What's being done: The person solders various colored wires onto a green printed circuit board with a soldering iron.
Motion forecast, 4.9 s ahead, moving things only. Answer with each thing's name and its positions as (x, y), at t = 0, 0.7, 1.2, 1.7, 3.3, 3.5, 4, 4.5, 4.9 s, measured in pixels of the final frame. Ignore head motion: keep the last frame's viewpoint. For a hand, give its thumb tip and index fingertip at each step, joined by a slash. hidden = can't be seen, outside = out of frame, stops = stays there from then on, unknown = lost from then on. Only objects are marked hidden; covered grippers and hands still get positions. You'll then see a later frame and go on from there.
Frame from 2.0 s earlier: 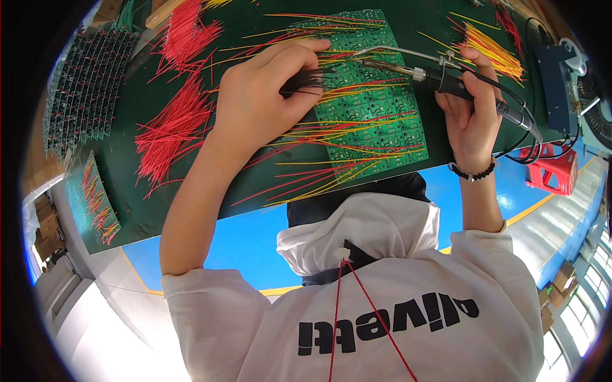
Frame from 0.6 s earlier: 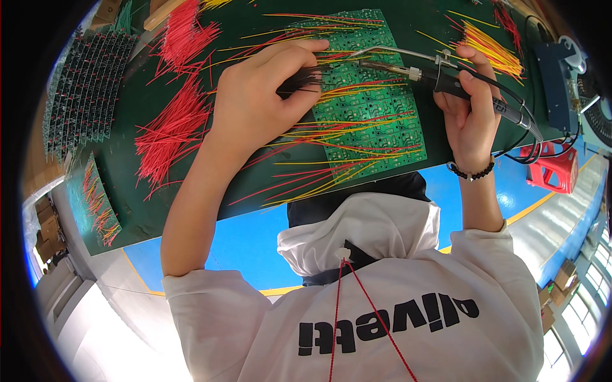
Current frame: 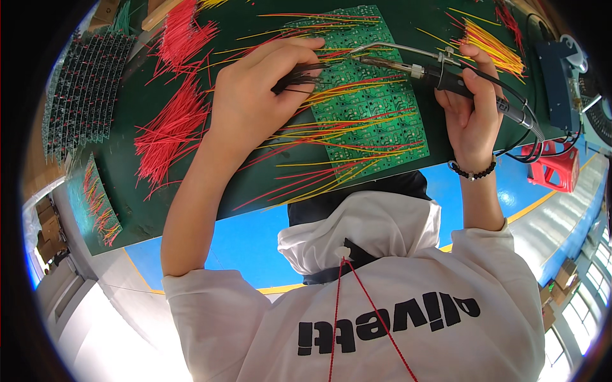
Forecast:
soldering iron with solder feed tube: (433, 77) (452, 104) (456, 108) (454, 107) (453, 108) (453, 108) (458, 108) (465, 106) (472, 100)
bundle of black wires: (295, 78) (302, 104) (305, 109) (305, 109) hidden hidden (308, 109) stops
right hand: (470, 72)/(456, 45) (489, 91)/(472, 61) (498, 98)/(475, 62) (512, 116)/(481, 59) (493, 96)/(474, 64) (494, 98)/(472, 62) (500, 99)/(476, 63) (505, 99)/(479, 59) (511, 101)/(484, 56)

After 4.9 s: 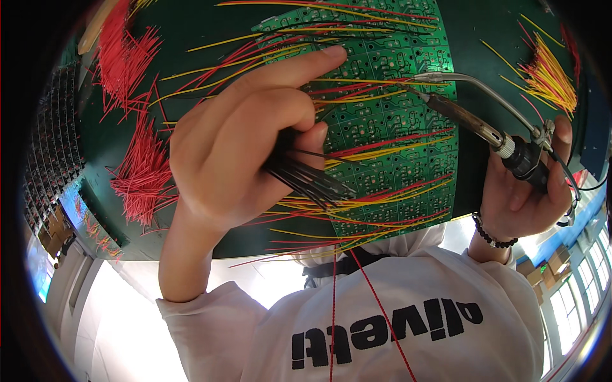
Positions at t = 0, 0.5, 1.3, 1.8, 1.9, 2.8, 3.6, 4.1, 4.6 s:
soldering iron with solder feed tube: (517, 155) (497, 158) (487, 153) (496, 153) (495, 153) (491, 154) (551, 115) (518, 143) (496, 152)
bundle of black wires: (300, 175) (301, 163) (306, 163) (305, 161) (305, 161) (308, 163) (313, 149) (328, 141) (320, 148)
left hand: (308, 107)/(291, 115) (308, 114)/(294, 116) (308, 112)/(294, 114) (308, 112)/(298, 114) (308, 111)/(298, 112) (315, 109)/(310, 102) (314, 109)/(305, 111) (321, 109)/(314, 106) (315, 107)/(314, 101)
right hand: (560, 180)/(551, 104) (549, 164)/(537, 108) (540, 169)/(533, 108) (548, 167)/(536, 105) (546, 165)/(537, 106) (545, 168)/(535, 103) (572, 148)/(579, 118) (560, 170)/(559, 117) (540, 166)/(541, 112)

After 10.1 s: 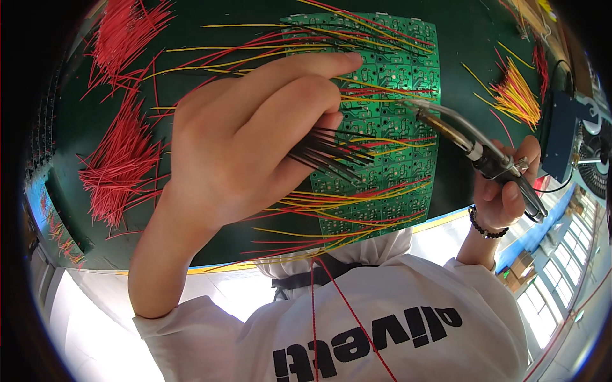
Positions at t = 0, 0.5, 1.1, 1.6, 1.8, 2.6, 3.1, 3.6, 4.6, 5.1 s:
soldering iron with solder feed tube: (487, 160) (482, 157) (474, 158) (480, 157) (487, 157) (500, 125) (512, 42) outside (528, 83) outside
bundle of black wires: (323, 151) (332, 156) (331, 157) (331, 158) (328, 156) (313, 135) (304, 108) (288, 105) (284, 143) (195, 96)
left hand: (304, 108)/(311, 101) (307, 111)/(307, 103) (307, 109)/(303, 104) (305, 106)/(304, 101) (307, 107)/(306, 101) (310, 106)/(315, 99) (307, 102)/(305, 90) (298, 100)/(302, 89) (301, 96)/(299, 97) (249, 62)/(270, 58)
right hand: (514, 184)/(518, 160) (508, 183)/(515, 159) (501, 186)/(513, 158) (507, 188)/(517, 158) (513, 179)/(520, 154) (536, 143)/(522, 120) (537, 54)/(523, 86) outside/(488, 20) outside/(486, 13) outside/(481, 22)

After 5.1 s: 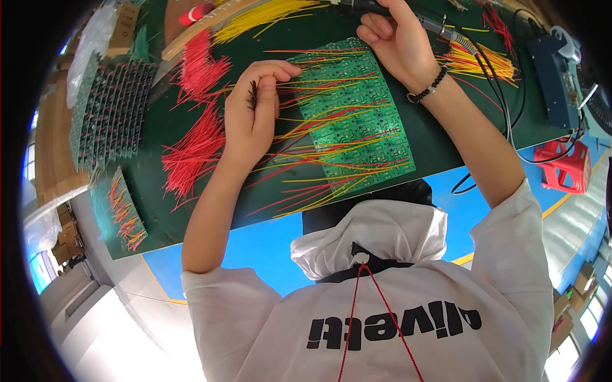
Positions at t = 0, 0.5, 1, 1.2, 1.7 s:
soldering iron with solder feed tube: (371, 4) outside (436, 41) (450, 60) (453, 67)
bundle of black wires: (253, 95) (204, 76) (193, 78) (194, 74) (215, 88)
left hand: (278, 79)/(288, 77) (224, 73)/(218, 65) (210, 66)/(214, 68) (205, 67)/(211, 69) (253, 78)/(252, 73)
right hand: outside/(401, 17) outside/(408, 12) (454, 40)/(466, 57) (469, 62)/(479, 73) (471, 83)/(475, 76)

